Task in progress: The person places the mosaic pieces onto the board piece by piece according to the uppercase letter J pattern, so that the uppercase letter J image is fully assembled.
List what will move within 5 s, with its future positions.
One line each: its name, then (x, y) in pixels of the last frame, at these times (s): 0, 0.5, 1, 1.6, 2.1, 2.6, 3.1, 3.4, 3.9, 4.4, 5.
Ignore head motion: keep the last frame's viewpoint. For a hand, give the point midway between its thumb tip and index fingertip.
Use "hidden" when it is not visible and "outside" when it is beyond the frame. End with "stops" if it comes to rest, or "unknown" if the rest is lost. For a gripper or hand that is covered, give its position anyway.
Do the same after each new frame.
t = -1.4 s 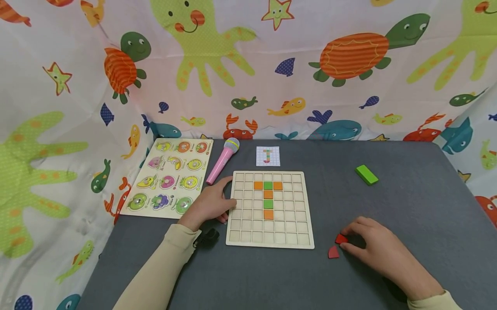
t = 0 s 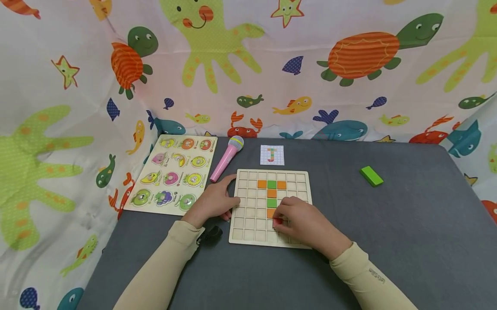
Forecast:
red quarter-circle mosaic piece: (336, 254) (336, 254) (336, 254) (336, 254) (336, 254) (336, 254) (336, 254) (334, 253) (322, 239) (272, 222) (261, 222)
right hand: (278, 224) (274, 225) (273, 224) (274, 223) (302, 221) (334, 247) (336, 258) (334, 257) (321, 243) (276, 224) (263, 222)

